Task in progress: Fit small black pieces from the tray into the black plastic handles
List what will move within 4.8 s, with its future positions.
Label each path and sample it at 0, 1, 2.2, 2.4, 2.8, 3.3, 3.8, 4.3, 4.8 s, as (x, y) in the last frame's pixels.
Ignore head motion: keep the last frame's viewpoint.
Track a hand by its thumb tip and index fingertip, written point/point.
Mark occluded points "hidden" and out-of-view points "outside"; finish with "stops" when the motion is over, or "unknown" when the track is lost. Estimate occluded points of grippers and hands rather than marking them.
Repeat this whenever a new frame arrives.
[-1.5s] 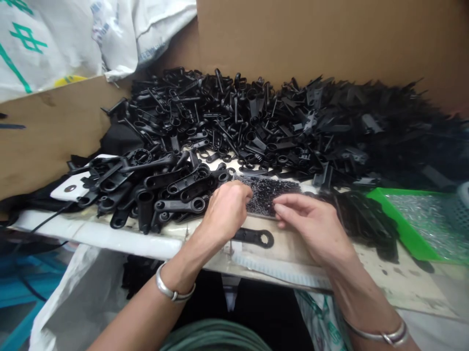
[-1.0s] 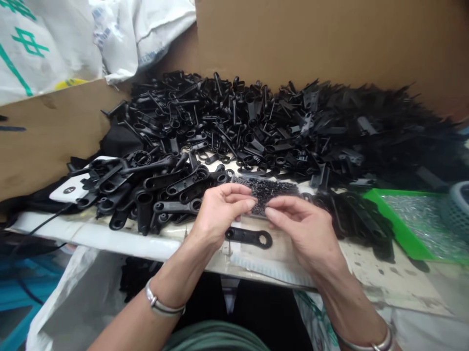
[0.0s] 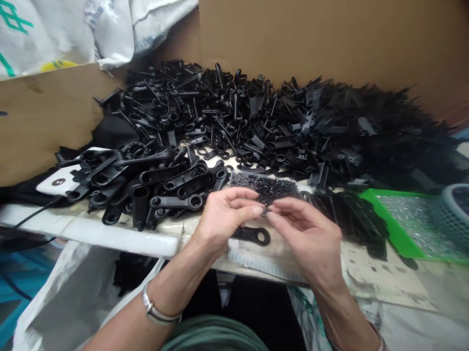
small black pin: (267, 209) (272, 215) (271, 215) (268, 215) (279, 237) (263, 240) hidden hidden hidden
left hand: (271, 209)/(260, 196) (273, 213)/(263, 199) (277, 219)/(270, 206) (270, 217)/(268, 202) (236, 240)/(248, 226) (237, 248)/(245, 235) (238, 248)/(245, 239) (233, 249)/(246, 245) (237, 248)/(246, 247)
right hand: (269, 213)/(274, 202) (279, 219)/(280, 212) (277, 220)/(273, 218) (271, 217)/(270, 215) (282, 239)/(281, 238) (267, 245)/(265, 247) (262, 245)/(258, 250) (261, 241)/(269, 256) (259, 242)/(266, 252)

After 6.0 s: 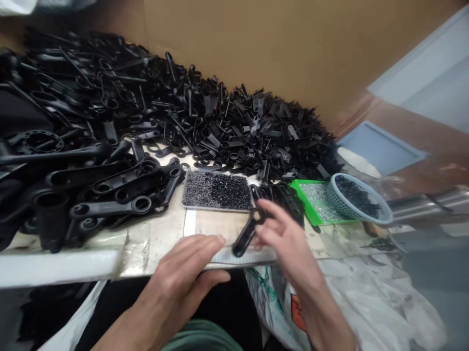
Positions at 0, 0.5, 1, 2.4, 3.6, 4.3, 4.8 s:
black plastic handle: (248, 233) (300, 195) hidden hidden hidden hidden hidden
black plastic handle: (110, 208) hidden hidden (198, 239) (200, 238) stops
left hand: (222, 269)/(227, 243) (151, 215)/(157, 207) (141, 204)/(153, 201) (193, 234)/(205, 232) (197, 242)/(205, 239) (198, 242)/(206, 236) (193, 229)/(199, 232)
right hand: (256, 226)/(258, 201) (302, 192)/(295, 185) (266, 193)/(265, 181) (215, 233)/(216, 245) (215, 245)/(216, 256) (220, 247)/(222, 261) (228, 200)/(224, 196)

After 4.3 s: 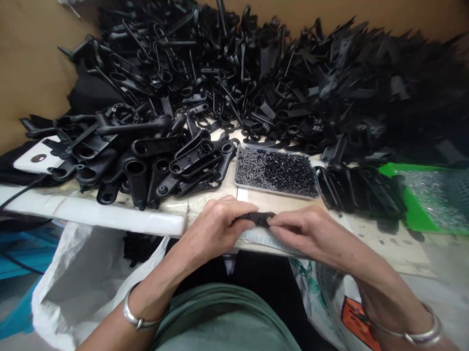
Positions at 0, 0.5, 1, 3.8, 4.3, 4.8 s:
black plastic handle: (255, 217) (264, 217) (270, 220) stops
small black pin: hidden hidden hidden (303, 193) (289, 189) (283, 198)
left hand: (254, 222)/(262, 216) (252, 208)/(257, 212) (265, 171)/(265, 183) (255, 165)/(259, 170) (292, 187)/(279, 170) (290, 204)/(279, 179)
right hand: (278, 231)/(280, 246) (285, 181)/(279, 176) (290, 177)/(282, 176) (310, 198)/(303, 192) (294, 196)/(293, 190) (291, 208)/(284, 202)

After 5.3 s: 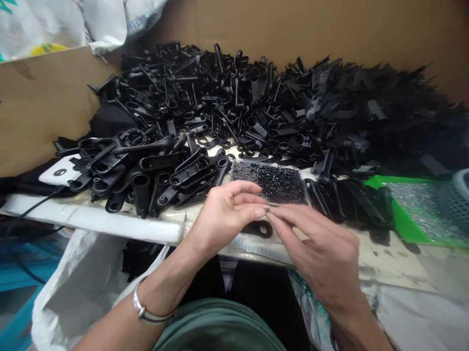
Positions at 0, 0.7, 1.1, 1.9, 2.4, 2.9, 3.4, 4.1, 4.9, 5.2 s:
small black pin: (267, 209) (267, 207) (280, 220) (263, 229) hidden hidden hidden hidden hidden hidden
left hand: (271, 211)/(264, 190) (268, 211)/(272, 195) (241, 228)/(257, 215) (237, 237)/(252, 230) (239, 235)/(254, 233) (243, 236)/(255, 243) (243, 237)/(254, 246) (244, 238)/(256, 241) (240, 235)/(256, 238) (241, 236)/(257, 237)
right hand: (275, 219)/(267, 214) (274, 212)/(267, 214) (284, 224)/(281, 228) (269, 238)/(268, 246) (264, 236)/(266, 248) (263, 232)/(272, 249) (269, 230)/(276, 245) (268, 228)/(278, 244) (270, 227)/(277, 245) (268, 232)/(267, 245)

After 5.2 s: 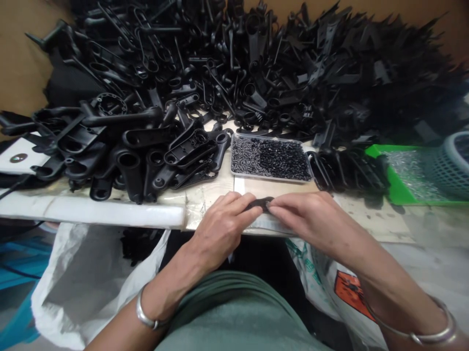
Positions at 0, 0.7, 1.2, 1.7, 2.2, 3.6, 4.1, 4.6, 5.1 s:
black plastic handle: (256, 204) (257, 203) (259, 200) (255, 197) (247, 196) (248, 205) (247, 205) hidden hidden
small black pin: hidden hidden (285, 197) (288, 196) (290, 198) (283, 200) (279, 203) (287, 206) (288, 210)
left hand: (247, 213)/(263, 213) (249, 214)/(260, 215) (256, 209)/(261, 207) (246, 200)/(251, 200) (241, 193)/(240, 202) (204, 194)/(206, 201) (241, 199)/(249, 199) (289, 212)/(288, 204) (295, 215)/(292, 205)
right hand: (274, 207)/(274, 219) (271, 208)/(269, 218) (288, 198)/(284, 205) (291, 198)/(285, 201) (293, 198)/(289, 203) (289, 206)/(286, 203) (282, 207)/(280, 203) (302, 211)/(296, 210) (292, 216)/(291, 209)

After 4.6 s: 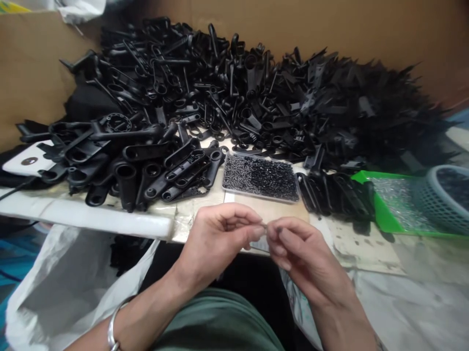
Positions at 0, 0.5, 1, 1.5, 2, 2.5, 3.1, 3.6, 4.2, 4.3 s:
black plastic handle: hidden hidden hidden (235, 216) (235, 216) (244, 223) stops
small black pin: (267, 226) (268, 230) (267, 235) (263, 233) (261, 230) (266, 230) (256, 224) hidden hidden hidden
left hand: (266, 232)/(265, 225) (272, 236)/(269, 226) (267, 237)/(270, 232) (258, 234)/(264, 236) (254, 234)/(260, 232) (234, 229)/(241, 225) (234, 230)/(241, 227) (232, 230)/(242, 229) (229, 236)/(251, 238) (229, 236)/(249, 239)
right hand: (279, 232)/(275, 231) (271, 236)/(271, 229) (274, 240)/(271, 237) (270, 243)/(266, 239) (265, 233)/(263, 237) (272, 233)/(268, 236) (262, 229)/(259, 234) (258, 230)/(260, 243) (259, 228)/(262, 243) (265, 231)/(263, 245)

